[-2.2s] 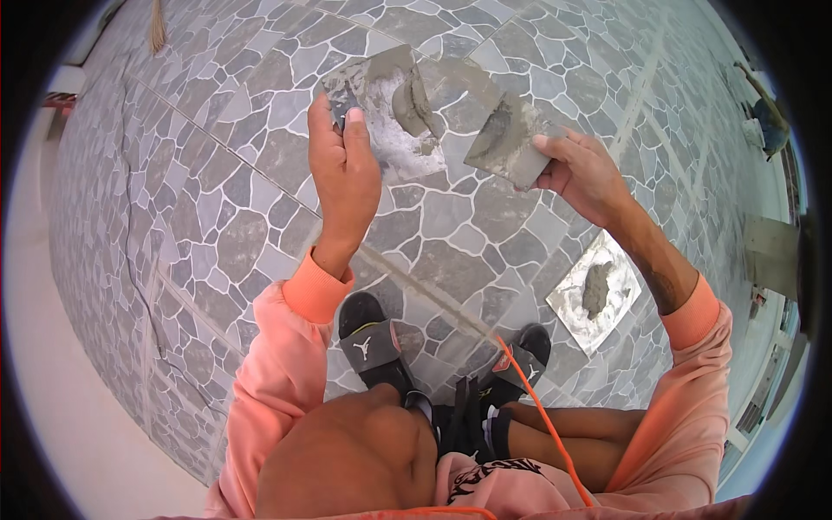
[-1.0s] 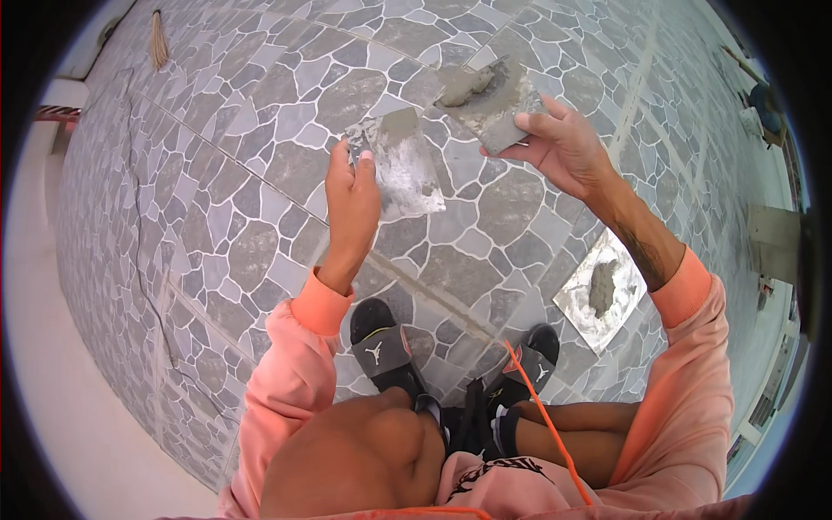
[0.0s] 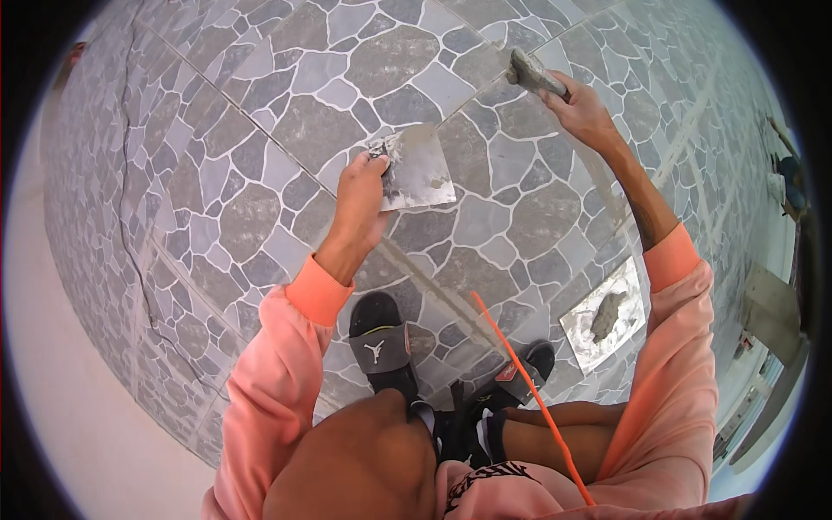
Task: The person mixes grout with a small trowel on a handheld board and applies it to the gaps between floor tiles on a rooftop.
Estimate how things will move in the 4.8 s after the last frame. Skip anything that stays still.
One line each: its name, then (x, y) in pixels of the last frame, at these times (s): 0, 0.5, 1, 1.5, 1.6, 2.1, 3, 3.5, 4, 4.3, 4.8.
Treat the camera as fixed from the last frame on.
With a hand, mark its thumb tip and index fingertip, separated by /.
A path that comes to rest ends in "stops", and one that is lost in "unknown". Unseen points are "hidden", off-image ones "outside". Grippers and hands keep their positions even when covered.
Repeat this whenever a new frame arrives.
square metal scraper blade: (412, 169) (387, 178) (357, 159) (347, 151) (353, 147) (339, 141) (333, 129) (334, 132) (315, 120) (331, 92) (300, 132)
pink and gray rubber grout float: (536, 74) (503, 82) (484, 91) (463, 115) (452, 120) (431, 148) (390, 198) (479, 88) (460, 85) (370, 170) (391, 194)
left hand: (383, 156)/(394, 152) (363, 168)/(376, 158) (326, 154)/(339, 144) (319, 143)/(331, 139) (319, 138)/(332, 134) (307, 140)/(321, 132) (295, 123)/(309, 120) (294, 128)/(306, 126) (284, 112)/(296, 109) (296, 69)/(309, 70) (267, 129)/(275, 122)
right hand: (540, 96)/(537, 83) (538, 98)/(513, 85) (512, 100)/(493, 90) (485, 122)/(476, 111) (475, 131)/(467, 121) (453, 159)/(447, 145) (405, 209)/(397, 198) (484, 110)/(483, 98) (473, 96)/(468, 80) (381, 190)/(378, 180) (403, 201)/(406, 198)

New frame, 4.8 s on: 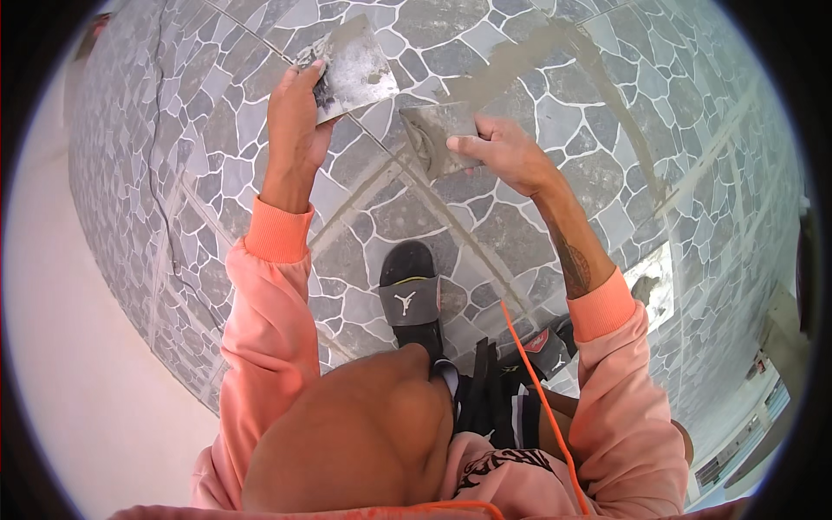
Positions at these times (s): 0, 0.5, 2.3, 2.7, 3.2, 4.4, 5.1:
square metal scraper blade: (350, 70) (408, 83) (324, 61) (326, 63) (323, 46) (582, 138) (703, 291)
pink and gray rubber grout float: (439, 139) (422, 128) (508, 70) (508, 52) (394, 139) (703, 234) (706, 357)
left hand: (316, 64)/(324, 59) (385, 100)/(392, 87) (299, 50)/(310, 37) (290, 55)/(300, 39) (289, 42)/(304, 24) (565, 108)/(572, 100) (715, 279)/(710, 274)
right hand: (451, 146)/(454, 145) (469, 148)/(425, 109) (532, 78)/(530, 70) (508, 69)/(510, 58) (417, 150)/(414, 141) (711, 237)/(695, 220) (680, 356)/(717, 355)

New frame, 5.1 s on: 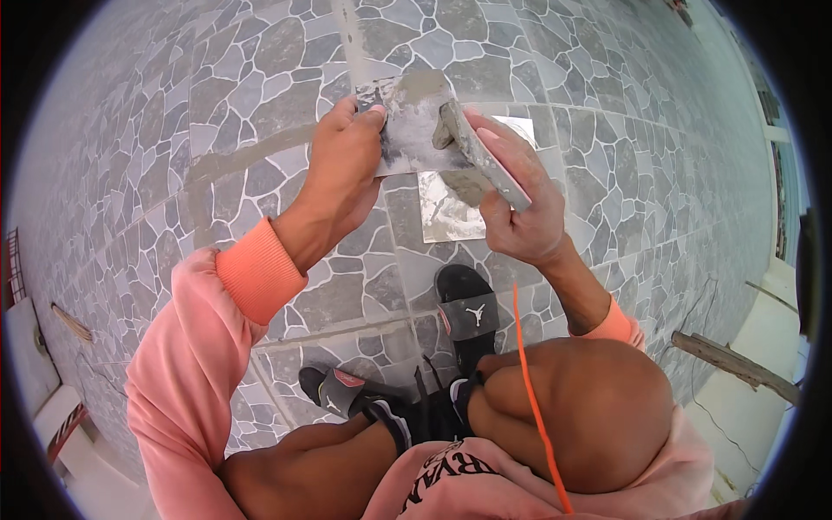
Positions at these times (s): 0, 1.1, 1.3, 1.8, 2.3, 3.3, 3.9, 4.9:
square metal scraper blade: (411, 125) (493, 113) (479, 121) (496, 135) (501, 144) (398, 164) (453, 146) (415, 290)
pink and gray rubber grout float: (482, 156) (516, 168) (519, 179) (524, 181) (526, 187) (529, 216) stops
left hand: (384, 110)/(394, 105) (477, 107)/(474, 88) (466, 98)/(458, 82) (487, 140)/(473, 114) (495, 167)/(485, 140) (382, 150)/(379, 140) (438, 86)/(448, 81) (336, 251)/(343, 228)
right hand: (493, 190)/(482, 132) (543, 184)/(521, 160) (544, 193)/(520, 174) (533, 186)/(533, 179) (540, 188)/(538, 198) (546, 222)/(552, 216) (698, 319)/(699, 283) (582, 280)/(571, 264)

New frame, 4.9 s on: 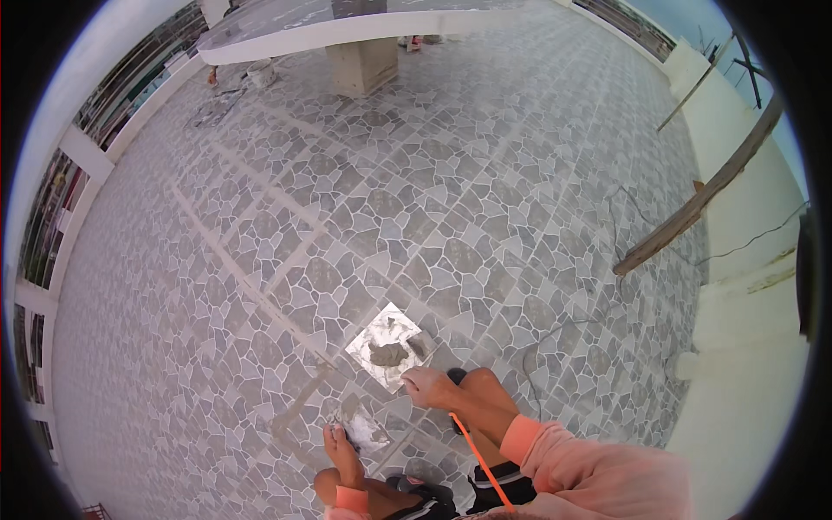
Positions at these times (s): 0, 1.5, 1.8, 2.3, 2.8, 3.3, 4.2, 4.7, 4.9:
square metal scraper blade: (360, 424) (353, 241) (415, 139) (515, 45) (540, 36) (547, 23) outside outside outside
left hand: (332, 428)/(332, 422) (303, 230)/(315, 230) (386, 126)/(393, 130) (496, 28)/(497, 36) (528, 23)/(527, 28) (537, 12)/(533, 16) outside outside outside
right hand: (402, 385)/(400, 380) (626, 362)/(616, 365) (638, 318)/(628, 323) (653, 294)/(647, 298) (648, 227)/(643, 231) (650, 130)/(647, 133) (625, 89)/(624, 94) (581, 30)/(578, 33) (573, 26)/(571, 30)

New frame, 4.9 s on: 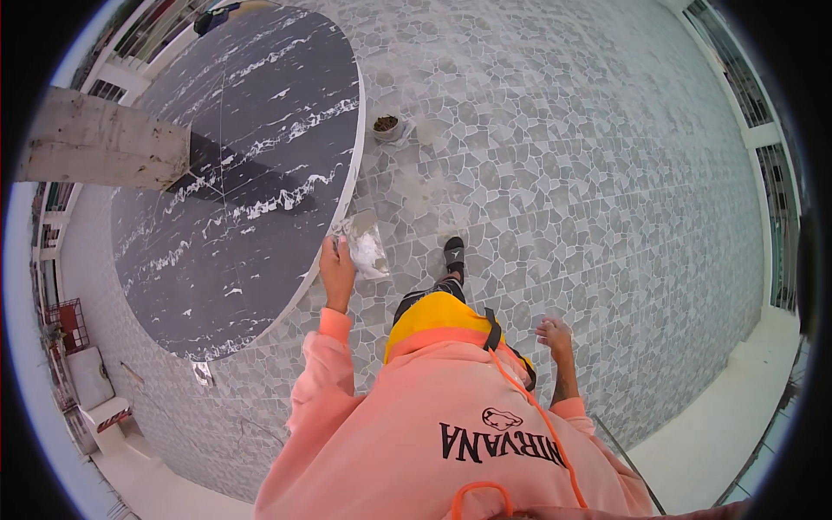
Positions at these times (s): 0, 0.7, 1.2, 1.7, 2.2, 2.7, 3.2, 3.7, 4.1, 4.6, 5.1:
square metal scraper blade: (363, 246) (411, 194) (464, 186) (490, 190) (493, 199) (476, 228) (456, 361) (442, 393) (443, 422) (373, 484) (345, 494)
translucent plastic sheet: (426, 131) (426, 131) (426, 131) (427, 137) (426, 129) (466, 115) (516, 122) (438, 164) (347, 249) (328, 286) (309, 317)
left hand: (339, 235)/(340, 241) (392, 190)/(392, 197) (451, 190)/(458, 196) (482, 197)/(489, 200) (487, 208)/(494, 209) (470, 245)/(477, 245) (455, 378)/(463, 373) (446, 418)/(450, 410) (453, 438)/(453, 429) (383, 496)/(388, 489) (352, 503)/(353, 498)
right hand: (546, 323)/(541, 320) (562, 181)/(558, 185) (453, 137)/(446, 134) (439, 137)/(437, 136) (436, 134)/(436, 134) (478, 110)/(476, 111) (519, 115)/(523, 110) (445, 163)/(444, 157) (353, 241)/(349, 236) (333, 281)/(330, 275) (315, 318)/(313, 309)

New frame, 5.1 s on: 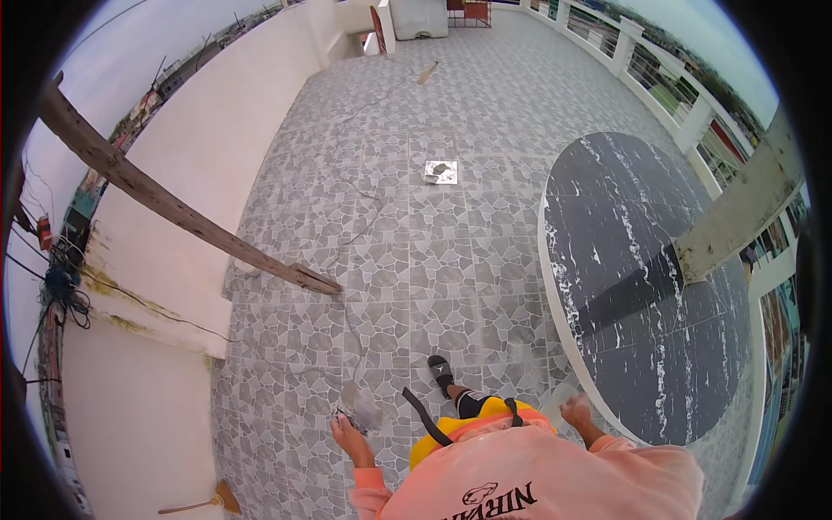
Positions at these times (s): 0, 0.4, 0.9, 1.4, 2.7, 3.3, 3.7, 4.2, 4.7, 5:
square metal scraper blade: (356, 408) (328, 356) (335, 255) (346, 163) (376, 89) (394, 91) (411, 103) (428, 140) (438, 156) (438, 159)
translucent plastic sheet: (560, 399) (515, 321) (485, 247) (492, 235) (457, 106) (471, 122) (472, 135) (472, 160) (475, 168) (476, 167)
left hand: (341, 415)/(348, 418) (313, 364)/(320, 364) (318, 258)/(323, 262) (334, 161)/(336, 165) (369, 86)/(369, 89) (388, 87)/(387, 91) (407, 100)/(405, 101) (427, 137)/(428, 136) (435, 155)/(439, 155) (434, 158)/(439, 159)
right hand: (559, 407)/(567, 405) (520, 324)/(527, 323) (496, 251)/(504, 250) (497, 239)/(505, 242) (461, 108)/(465, 107) (474, 127)/(478, 126) (474, 140)/(477, 138) (474, 163)/(477, 161) (476, 170)/(480, 168) (474, 170)/(479, 168)

